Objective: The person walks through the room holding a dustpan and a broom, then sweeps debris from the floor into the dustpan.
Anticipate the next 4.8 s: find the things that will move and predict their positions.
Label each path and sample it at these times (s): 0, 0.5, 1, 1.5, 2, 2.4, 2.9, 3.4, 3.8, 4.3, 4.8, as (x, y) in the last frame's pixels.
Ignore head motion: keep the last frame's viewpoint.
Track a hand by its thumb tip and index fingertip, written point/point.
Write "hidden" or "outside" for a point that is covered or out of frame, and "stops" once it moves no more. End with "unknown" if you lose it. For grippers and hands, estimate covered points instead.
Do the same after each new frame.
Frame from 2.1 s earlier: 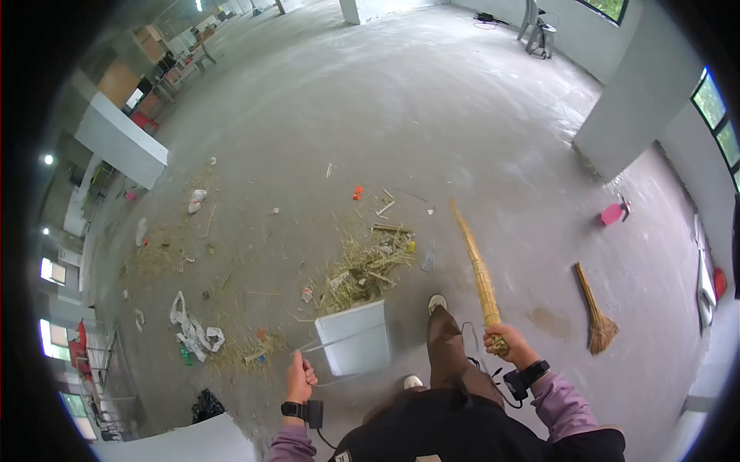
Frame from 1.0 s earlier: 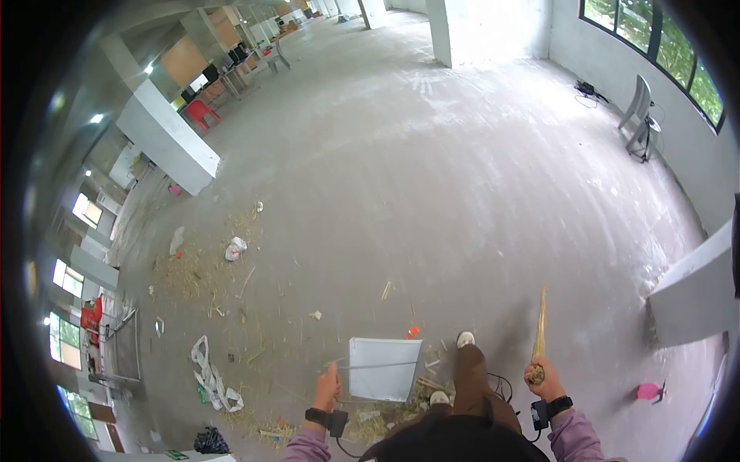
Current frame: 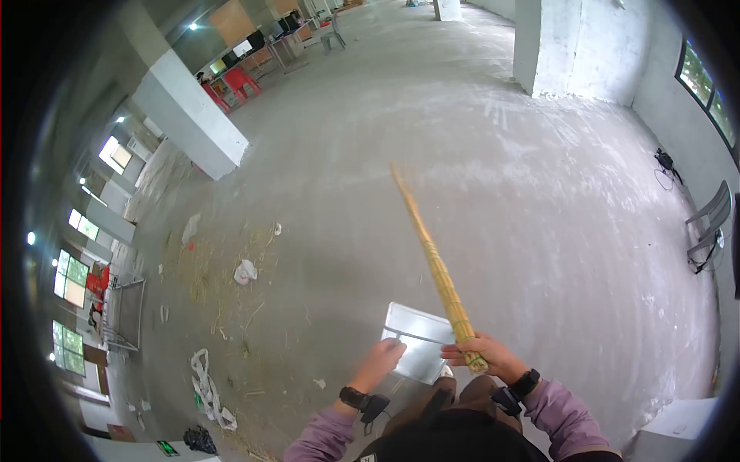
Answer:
metal dustpan with wire handle: (416, 341) (441, 177) (396, 117) (391, 78) (390, 60) (377, 52) (378, 43) (370, 38) (372, 35) (375, 29) (375, 24)
straw broom: (439, 271) (424, 148) (426, 98) (407, 65) (413, 49) (404, 46) (406, 36) (401, 29) (403, 25) (402, 20) (402, 15)
left hand: (402, 347)/(401, 355) (427, 192)/(425, 194) (402, 107)/(402, 110) (400, 77)/(401, 80) (366, 60)/(368, 61) (373, 52)/(371, 53) (359, 42)/(358, 43) (361, 38)/(360, 38) (360, 34)/(360, 34) (362, 28)/(362, 28) (366, 23)/(366, 24)
right hand: (460, 343)/(452, 341) (443, 176)/(433, 184) (424, 106)/(421, 111) (409, 71)/(403, 76) (419, 52)/(419, 54) (406, 51)/(405, 53) (407, 38)/(406, 40) (402, 31)/(402, 32) (403, 26)/(403, 27) (404, 20)/(404, 21) (404, 14)/(404, 15)

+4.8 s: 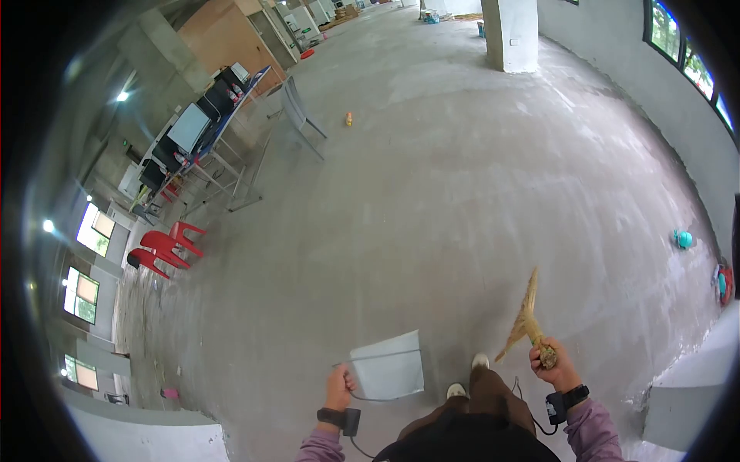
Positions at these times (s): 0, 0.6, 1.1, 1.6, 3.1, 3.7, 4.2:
metal dustpan with wire handle: (387, 366) (401, 191) (398, 129) (407, 81) (407, 38) (401, 29) (393, 18)
straw broom: (528, 318) (500, 159) (475, 96) (469, 63) (434, 26) (436, 19) (429, 17)
left hand: (345, 365)/(346, 374) (350, 199)/(352, 207) (370, 125)/(371, 130) (378, 78)/(379, 81) (391, 36)/(392, 37) (388, 27)/(388, 28) (380, 15)/(381, 15)
right hand: (544, 340)/(541, 342) (510, 162)/(508, 166) (485, 96)/(483, 98) (472, 63)/(472, 64) (442, 25)/(441, 27) (440, 18)/(439, 19) (433, 14)/(433, 14)

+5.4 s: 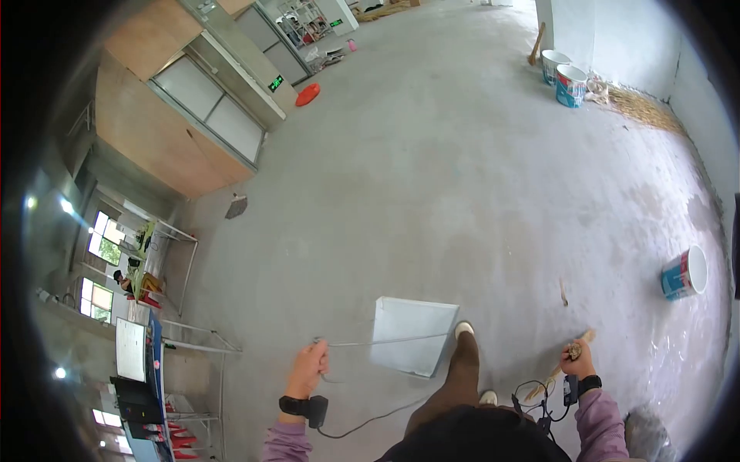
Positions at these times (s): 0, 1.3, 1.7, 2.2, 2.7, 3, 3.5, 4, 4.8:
metal dustpan with wire handle: (412, 335) (416, 94) (420, 66) (417, 43) (412, 34) (412, 28) (413, 20) (410, 19) (409, 10)
straw broom: (563, 364) (487, 69) (497, 49) (457, 29) (459, 20) (466, 20) (439, 9) (449, 9) (429, 1)
left hand: (325, 343)/(323, 355) (381, 91)/(379, 94) (391, 64)/(390, 66) (396, 42)/(396, 44) (395, 33)/(395, 34) (398, 28)/(398, 29) (397, 19)/(397, 20) (400, 18)/(399, 19) (399, 10)/(399, 10)
right hand: (574, 340)/(574, 345) (506, 74)/(505, 75) (501, 51)/(501, 52) (470, 29)/(469, 30) (465, 19)/(465, 19) (467, 19)/(468, 19) (447, 7)/(446, 9) (451, 7)/(451, 8) (435, 0)/(435, 2)

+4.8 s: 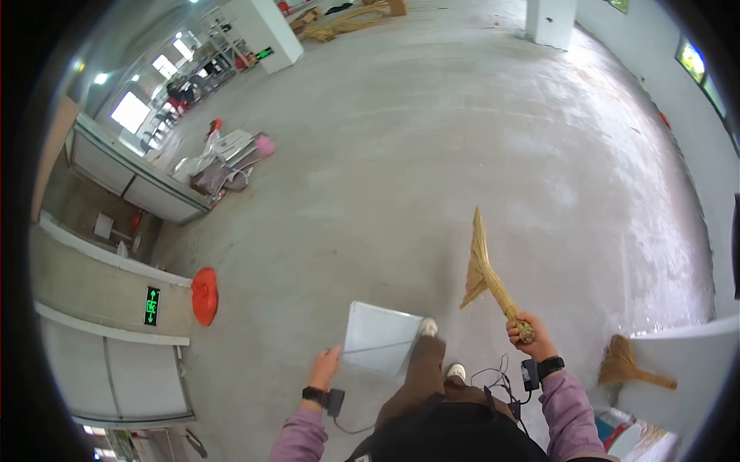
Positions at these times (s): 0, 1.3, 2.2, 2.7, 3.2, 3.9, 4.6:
metal dustpan with wire handle: (380, 338) (398, 118) (450, 59) (497, 37) (524, 45) (516, 48) (517, 56)
straw broom: (486, 273) (469, 96) (537, 67) (550, 56) (549, 56) (514, 52) (465, 59)
left hand: (338, 350)/(337, 359) (375, 121)/(369, 127) (429, 49)/(424, 50) (481, 28)/(474, 29) (511, 34)/(505, 34) (512, 35)/(507, 33) (523, 43)/(520, 41)
right hand: (519, 315)/(514, 317) (478, 111)/(480, 113) (521, 73)/(520, 74) (529, 53)/(530, 55) (516, 41)/(518, 46) (475, 34)/(475, 40) (444, 35)/(440, 37)

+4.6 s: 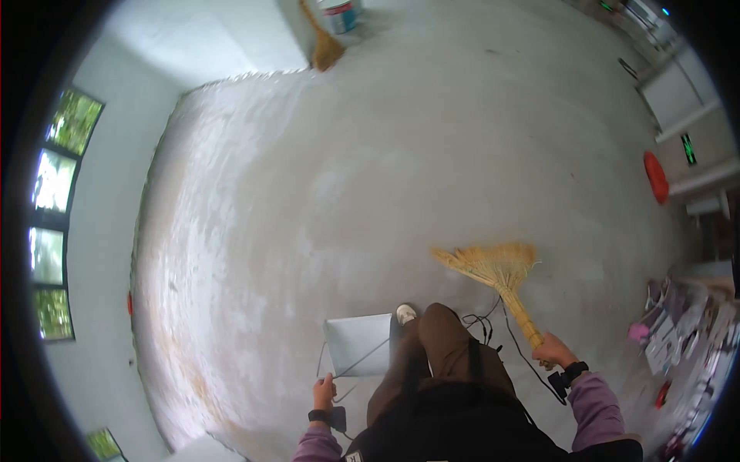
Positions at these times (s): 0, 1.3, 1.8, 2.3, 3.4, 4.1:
metal dustpan with wire handle: (358, 344) (535, 248) (569, 216) (596, 190) (585, 226) (547, 279)
straw broom: (505, 286) (635, 273) (650, 225) (655, 205) (635, 206) (627, 271)
left hand: (330, 374)/(332, 382) (495, 250)/(487, 261) (553, 219)/(542, 227) (593, 199)/(584, 204) (580, 252)/(570, 261) (541, 308)/(528, 316)
right hand: (535, 355)/(540, 352) (630, 303)/(627, 298) (650, 265)/(648, 268) (652, 236)/(652, 238) (646, 259)/(643, 248) (660, 312)/(653, 299)

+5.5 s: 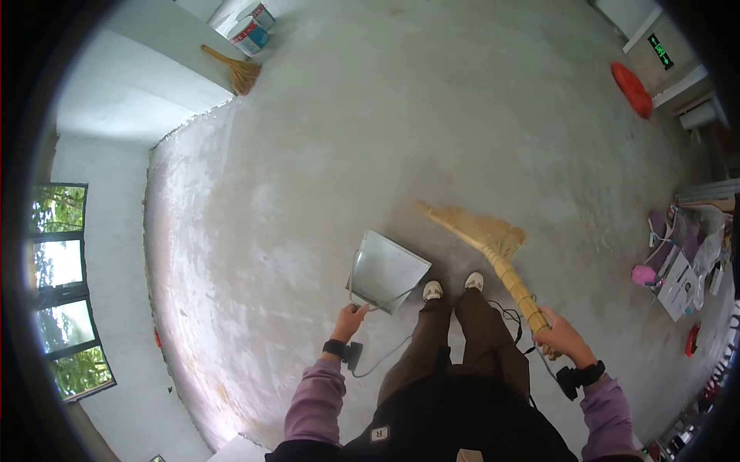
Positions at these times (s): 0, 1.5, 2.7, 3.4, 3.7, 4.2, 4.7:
metal dustpan with wire handle: (387, 271) (348, 362) (355, 416) (301, 404) (290, 393) (289, 393) (293, 384)
straw broom: (495, 254) (436, 325) (456, 335) (316, 408) (302, 399) (301, 353) (303, 360)
left hand: (367, 306)/(361, 316) (341, 390)/(341, 396) (330, 443)/(334, 448) (298, 420)/(304, 425) (293, 418)/(297, 421) (284, 414)/(289, 417) (278, 410)/(282, 416)
right hand: (538, 339)/(540, 312) (480, 395)/(482, 365) (482, 385)/(484, 361) (364, 445)/(361, 421) (347, 448)/(347, 426) (335, 397)/(337, 379) (347, 412)/(352, 391)

